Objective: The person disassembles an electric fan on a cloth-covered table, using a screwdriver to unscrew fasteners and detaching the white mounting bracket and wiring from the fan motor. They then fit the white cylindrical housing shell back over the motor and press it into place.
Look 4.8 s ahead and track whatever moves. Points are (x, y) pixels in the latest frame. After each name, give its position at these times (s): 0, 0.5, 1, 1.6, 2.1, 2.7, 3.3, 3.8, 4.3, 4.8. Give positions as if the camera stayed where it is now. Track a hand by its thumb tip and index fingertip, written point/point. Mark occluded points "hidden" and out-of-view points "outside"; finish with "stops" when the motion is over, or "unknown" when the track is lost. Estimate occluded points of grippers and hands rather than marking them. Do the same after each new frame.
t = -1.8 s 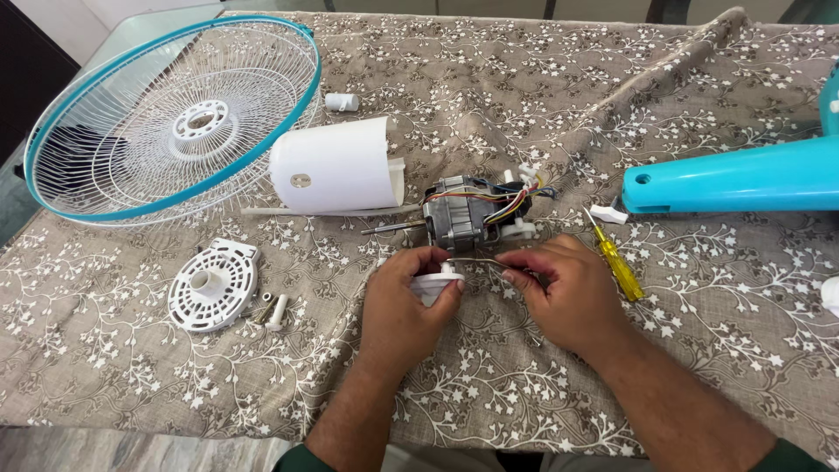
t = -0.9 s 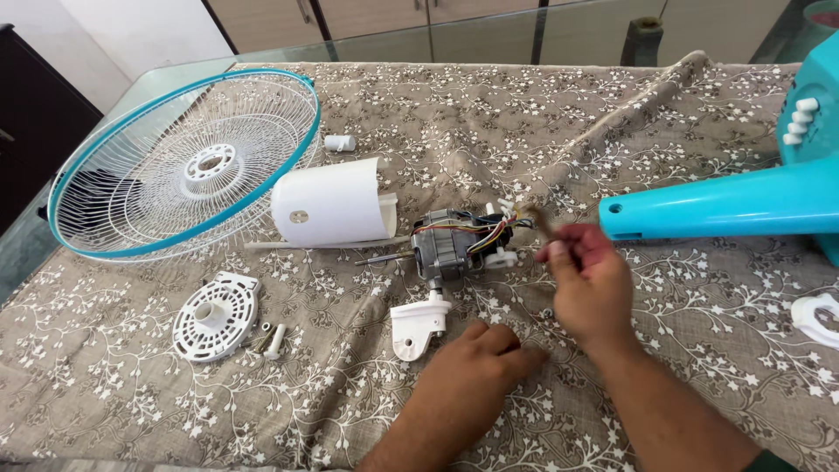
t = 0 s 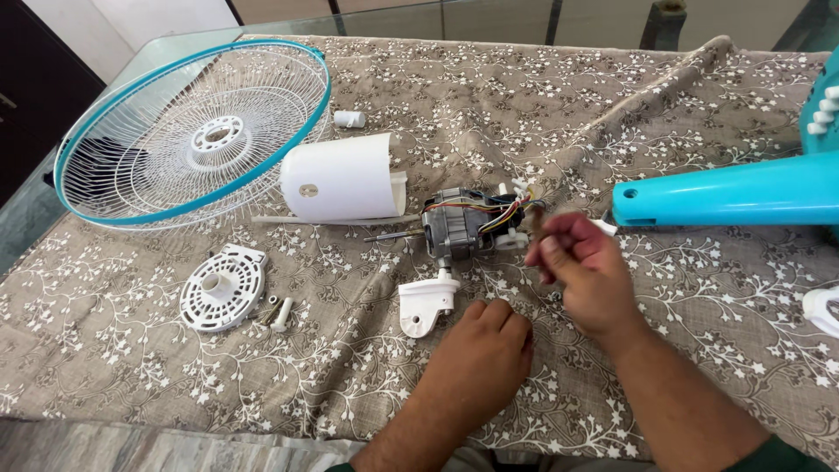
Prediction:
curved metal link strip: (534, 223) (497, 276) (470, 289) (476, 276) (472, 258) (468, 259) (473, 259) stops
left hand: (529, 349)/(517, 340) (423, 278)/(423, 265) (434, 285)/(439, 275) (437, 277)/(443, 271) (427, 248)/(432, 239) (432, 257)/(436, 256) (436, 260)/(439, 260) stops
right hand: (547, 242)/(544, 235) (507, 280)/(503, 273) (502, 286)/(495, 277) (503, 280)/(498, 271) (500, 270)/(504, 257) (494, 270)/(498, 258) (500, 271)/(502, 259) stops

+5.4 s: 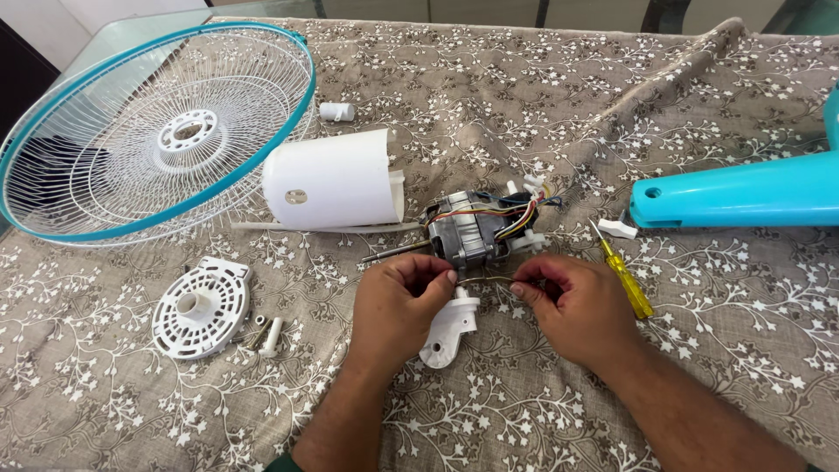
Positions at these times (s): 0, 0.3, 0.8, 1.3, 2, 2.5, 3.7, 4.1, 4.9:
curved metal link strip: (488, 278) (486, 278) (493, 279) (493, 280) (494, 280) (492, 284) hidden hidden (502, 289)
left hand: (452, 276)/(453, 276) (449, 278)/(447, 267) (464, 315)/(466, 275) (474, 320)/(468, 280) (473, 321)/(472, 283) (472, 324)/(466, 290) (488, 325)/(478, 294) (506, 303)/(485, 275) (482, 293)/(492, 284)
right hand: (514, 290)/(520, 279) (514, 289)/(520, 275) (518, 292)/(524, 279) (517, 293)/(525, 282) (521, 290)/(528, 277) (517, 294)/(527, 281) (485, 359)/(495, 289) (504, 328)/(507, 279) (523, 292)/(510, 284)

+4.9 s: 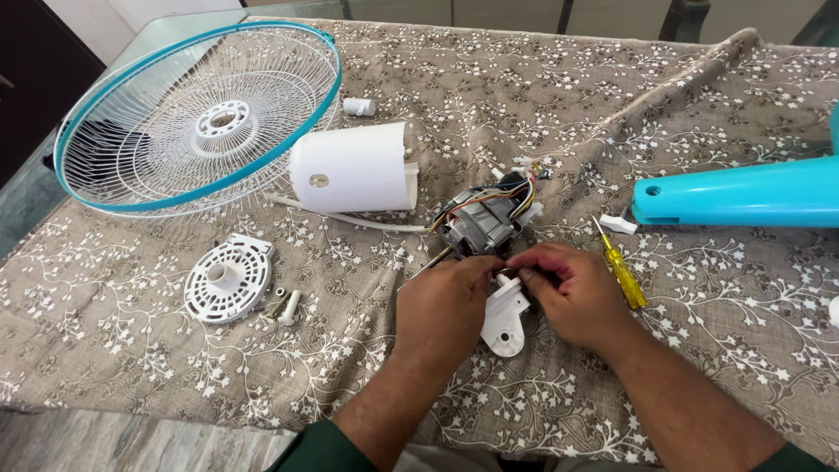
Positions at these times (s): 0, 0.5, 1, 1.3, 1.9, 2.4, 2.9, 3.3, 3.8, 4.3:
curved metal link strip: (505, 270) (506, 270) (507, 266) (507, 264) (517, 265) (514, 266) (529, 260) (530, 261) (523, 262) hidden
yellow screwdriver: (621, 270) (621, 270) (621, 270) (621, 270) (621, 270) (621, 270) (608, 241) (592, 262) (570, 302) (554, 314)
left hand: (485, 271)/(496, 263) (491, 273)/(492, 266) (491, 276)/(492, 268) (493, 275)/(491, 267) (530, 320)/(500, 270) (510, 298)/(499, 267) stops
right hand: (525, 275)/(514, 268) (521, 268)/(514, 264) (520, 266)/(515, 262) (519, 265)/(516, 258) (532, 264)/(521, 259) (529, 267)/(519, 257) (608, 262)/(611, 224) (599, 236)/(567, 217) (523, 272)/(541, 260) (511, 287)/(533, 273)

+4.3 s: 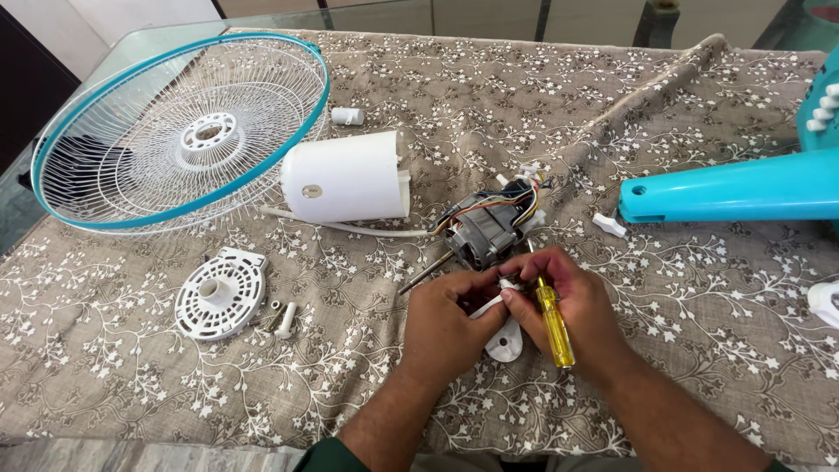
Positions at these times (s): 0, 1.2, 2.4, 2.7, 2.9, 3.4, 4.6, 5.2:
grey fan motor with wires and white bracket: (485, 228) (487, 233) (498, 225) (517, 224) (532, 221) (544, 227) (540, 226) (466, 228)
yellow screwdriver: (552, 317) (554, 321) (560, 328) (594, 312) (597, 311) (604, 297) (602, 301) (540, 295)
left hand: (506, 300)/(497, 276) (469, 279)/(421, 199) (460, 258)/(451, 195) (468, 264)/(472, 193) (478, 260)/(497, 189) (488, 263)/(506, 195) (486, 275)/(505, 195) (455, 276)/(410, 217)
right hand: (507, 293)/(528, 277) (504, 337)/(524, 284) (523, 313)/(536, 291) (540, 289)/(552, 276) (537, 285)/(556, 272) (542, 273)/(563, 263) (540, 278)/(564, 263) (500, 275)/(512, 258)

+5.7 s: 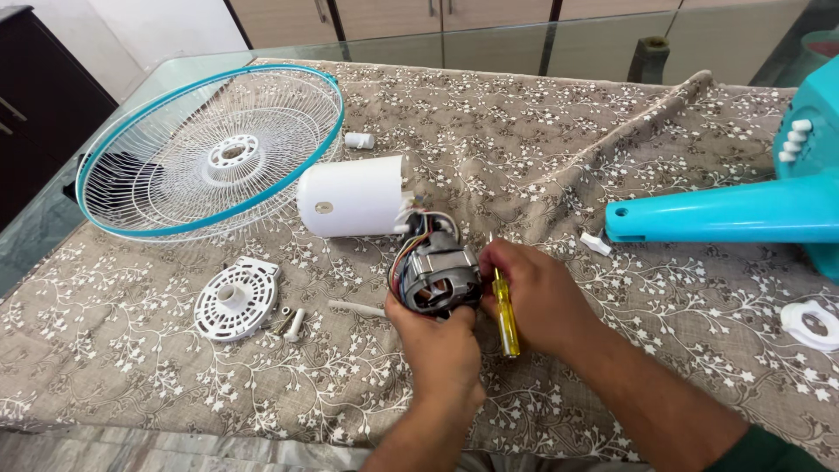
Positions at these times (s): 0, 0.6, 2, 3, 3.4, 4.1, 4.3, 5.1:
grey fan motor with wires and white bracket: (435, 271) (449, 280) (453, 306) (441, 298) (449, 307) (459, 309) stops
yellow screwdriver: (503, 311) (532, 290) (537, 301) (499, 262) (529, 233) (550, 247) (527, 261) (498, 274)
left hand: (473, 306)/(409, 267) (467, 305)/(445, 291) (491, 294)/(474, 280) (457, 260)/(434, 254) (448, 263)/(428, 261) (464, 262)/(454, 267) (463, 261)/(448, 266) (460, 262)/(448, 254)
right hand: (487, 304)/(491, 269) (499, 284)/(501, 263) (499, 293)/(515, 268) (486, 248)/(495, 231) (509, 218)/(520, 215) (503, 234)/(506, 240) (489, 254)/(499, 249) (484, 269)/(491, 260)

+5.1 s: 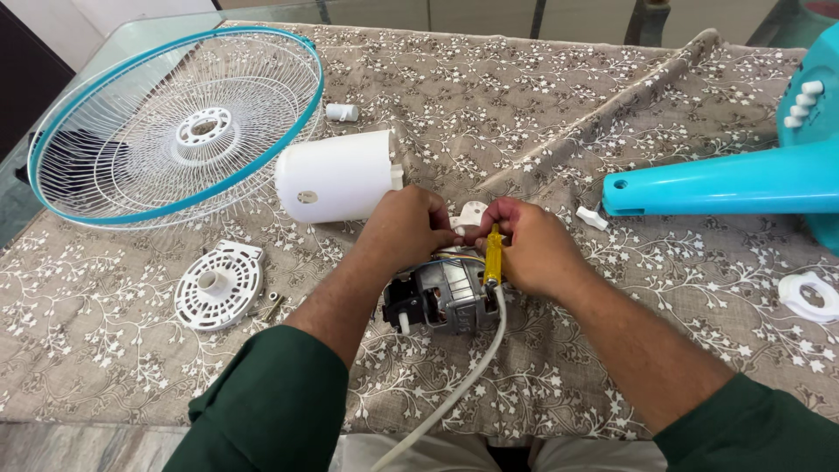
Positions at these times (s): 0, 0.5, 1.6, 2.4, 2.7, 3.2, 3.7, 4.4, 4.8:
yellow screwdriver: (493, 254) (515, 243) (540, 212) (573, 213) (593, 220) (586, 228) (549, 231) (525, 253) (520, 266)
left hand: (453, 242)/(440, 235) (461, 222)/(459, 205) (471, 230)/(462, 221) (441, 243)/(448, 231) (437, 245)/(445, 235) (440, 247)/(443, 237) stops
right hand: (478, 249)/(485, 240) (493, 228)/(501, 220) (489, 211)/(512, 202) (524, 190)/(527, 205) (537, 190)/(525, 204) (536, 198)/(532, 216) (540, 214)/(511, 226) (530, 255)/(513, 246) (524, 271)/(510, 257)

